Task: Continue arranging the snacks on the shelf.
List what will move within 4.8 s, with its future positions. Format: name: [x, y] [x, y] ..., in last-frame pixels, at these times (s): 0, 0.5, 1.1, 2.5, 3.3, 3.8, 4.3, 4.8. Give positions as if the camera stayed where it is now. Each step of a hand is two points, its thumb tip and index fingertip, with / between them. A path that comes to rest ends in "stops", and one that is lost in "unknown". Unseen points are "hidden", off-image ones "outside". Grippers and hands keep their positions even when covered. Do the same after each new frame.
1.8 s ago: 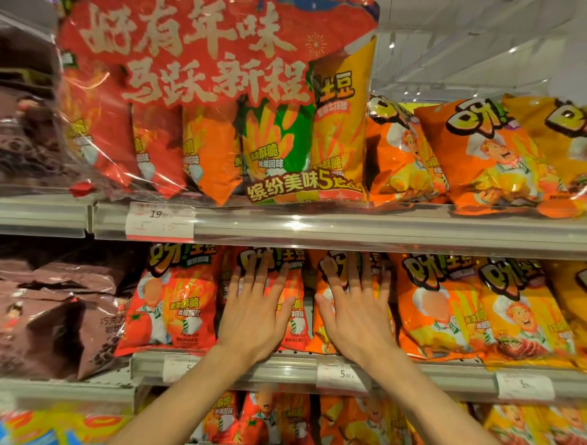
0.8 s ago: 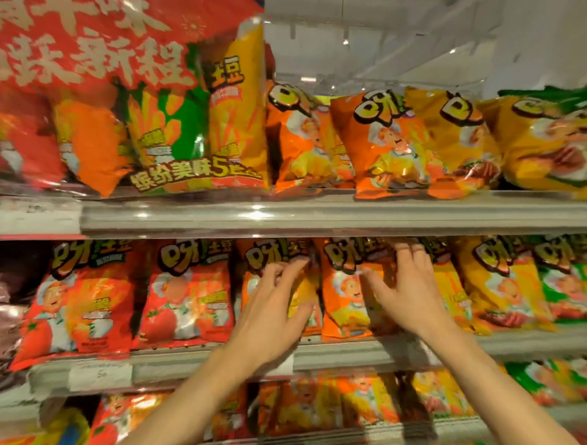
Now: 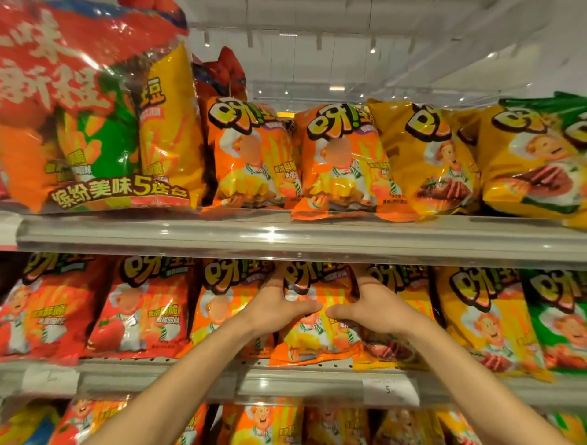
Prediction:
orange potato stick bag: [318, 314] [316, 317] [311, 314] [305, 309] [305, 309] [305, 309] [312, 308] [312, 308]
left hand: [324, 304]/[303, 272] [316, 315]/[297, 273] [263, 298]/[258, 272] [377, 311]/[369, 282] [379, 280]/[361, 254] [383, 281]/[366, 263] [339, 296]/[319, 273] [340, 312]/[331, 276]
right hand: [323, 309]/[336, 286] [319, 314]/[333, 267] [320, 298]/[345, 274] [416, 300]/[437, 285] [409, 316]/[415, 266] [413, 315]/[421, 277] [380, 303]/[381, 280] [373, 302]/[380, 291]

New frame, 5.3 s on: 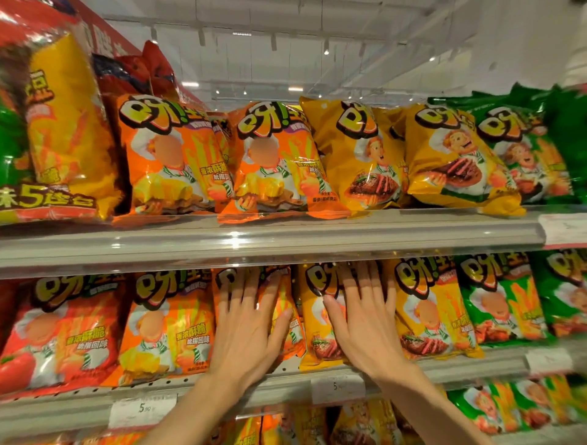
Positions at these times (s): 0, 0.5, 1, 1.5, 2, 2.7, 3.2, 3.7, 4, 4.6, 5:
green potato stick bag: [500, 300] [500, 300] [500, 300] [500, 300] [500, 300] [500, 300] [493, 299] stops
left hand: [287, 307]/[274, 277] [401, 298]/[381, 266] [426, 289]/[399, 272] [431, 300]/[420, 286] [402, 288]/[387, 271] [375, 297]/[355, 281] [512, 303]/[501, 270] [500, 271]/[468, 248] [492, 262]/[465, 243] [494, 265]/[465, 245] [479, 293]/[461, 272]
right hand: [329, 295]/[342, 278] [429, 288]/[447, 267] [438, 297]/[444, 265] [448, 304]/[444, 268] [448, 286]/[451, 267] [414, 296]/[415, 277] [521, 279]/[534, 268] [521, 293]/[518, 245] [527, 297]/[517, 252] [531, 299]/[512, 256] [522, 284]/[508, 261]

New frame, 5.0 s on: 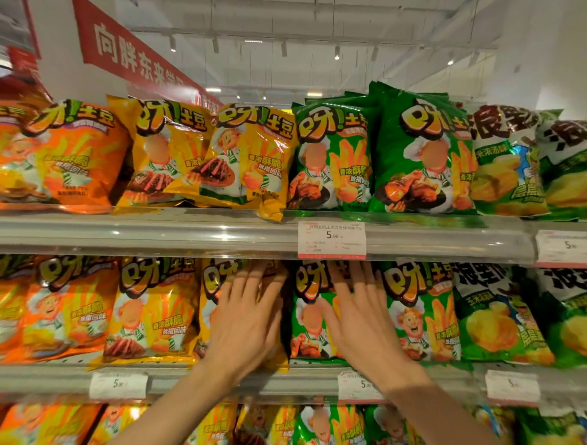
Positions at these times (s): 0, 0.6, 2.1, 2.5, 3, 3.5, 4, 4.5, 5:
green potato stick bag: [420, 312] [420, 312] [414, 312] [416, 313] [403, 312] stops
green and white frog chip bag: [497, 315] [497, 315] [497, 315] [497, 315] [503, 315] [493, 317] [500, 315] [506, 318] [523, 319]
left hand: [276, 304]/[275, 280] [270, 302]/[262, 274] [411, 282]/[403, 277] [415, 293]/[404, 262] [509, 316]/[508, 286] [490, 287]/[469, 263] [496, 267]/[468, 248] [504, 286]/[485, 263] [535, 292]/[505, 267]
right hand: [325, 298]/[336, 272] [295, 304]/[309, 269] [438, 297]/[444, 251] [446, 295]/[449, 258] [522, 302]/[516, 273] [521, 315]/[513, 267] [530, 319]/[524, 262] [527, 310]/[525, 266] [580, 296]/[576, 264]

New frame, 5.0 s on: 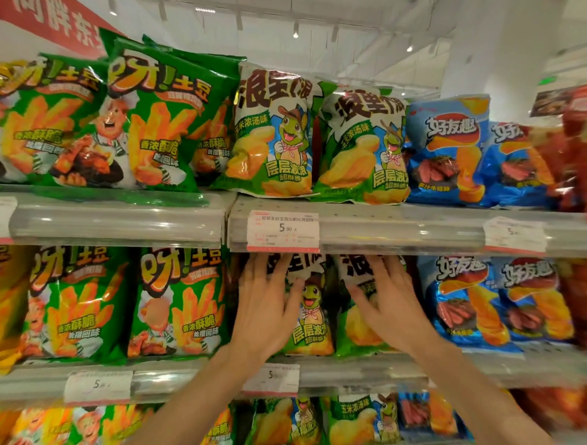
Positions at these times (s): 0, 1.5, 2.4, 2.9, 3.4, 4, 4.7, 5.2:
green and white frog chip bag: [293, 307] [296, 303] [278, 304] [275, 305] [260, 304] stops
blue chip bag: [534, 300] [534, 300] [534, 300] [534, 300] [534, 300] [534, 300] [534, 300] [514, 300]
left hand: [298, 278]/[289, 252] [379, 264]/[363, 239] [324, 298]/[306, 269] [347, 294]/[329, 266] [474, 287]/[464, 256] [474, 273]/[449, 246] [465, 286]/[447, 261] [496, 290]/[479, 269]
right hand: [351, 282]/[362, 248] [400, 310]/[403, 250] [363, 301]/[368, 264] [397, 284]/[400, 251] [494, 302]/[499, 258] [486, 311]/[503, 250] [492, 297]/[486, 265] [542, 289]/[552, 261]

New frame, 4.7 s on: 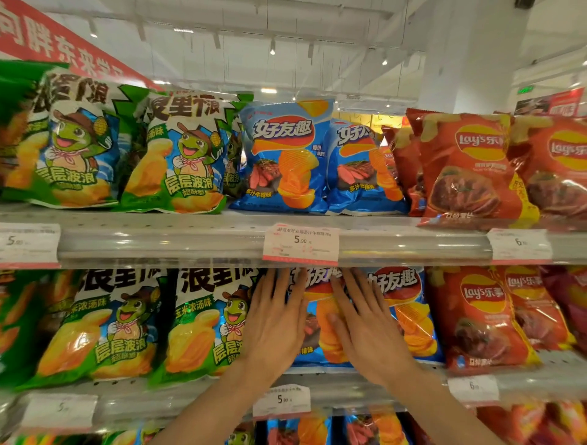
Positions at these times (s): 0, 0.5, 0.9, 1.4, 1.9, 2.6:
blue chip bag: [404, 314] [389, 313] stops
left hand: [304, 300]/[298, 273] [323, 304]/[320, 281] [384, 328]/[369, 304] [402, 351]/[381, 293] [391, 336]/[381, 297] [407, 338]/[390, 277]
right hand: [332, 311]/[337, 276] [391, 301]/[405, 270] [412, 308]/[411, 262] [407, 296]/[407, 262] [411, 292]/[415, 260] [410, 288]/[412, 258]

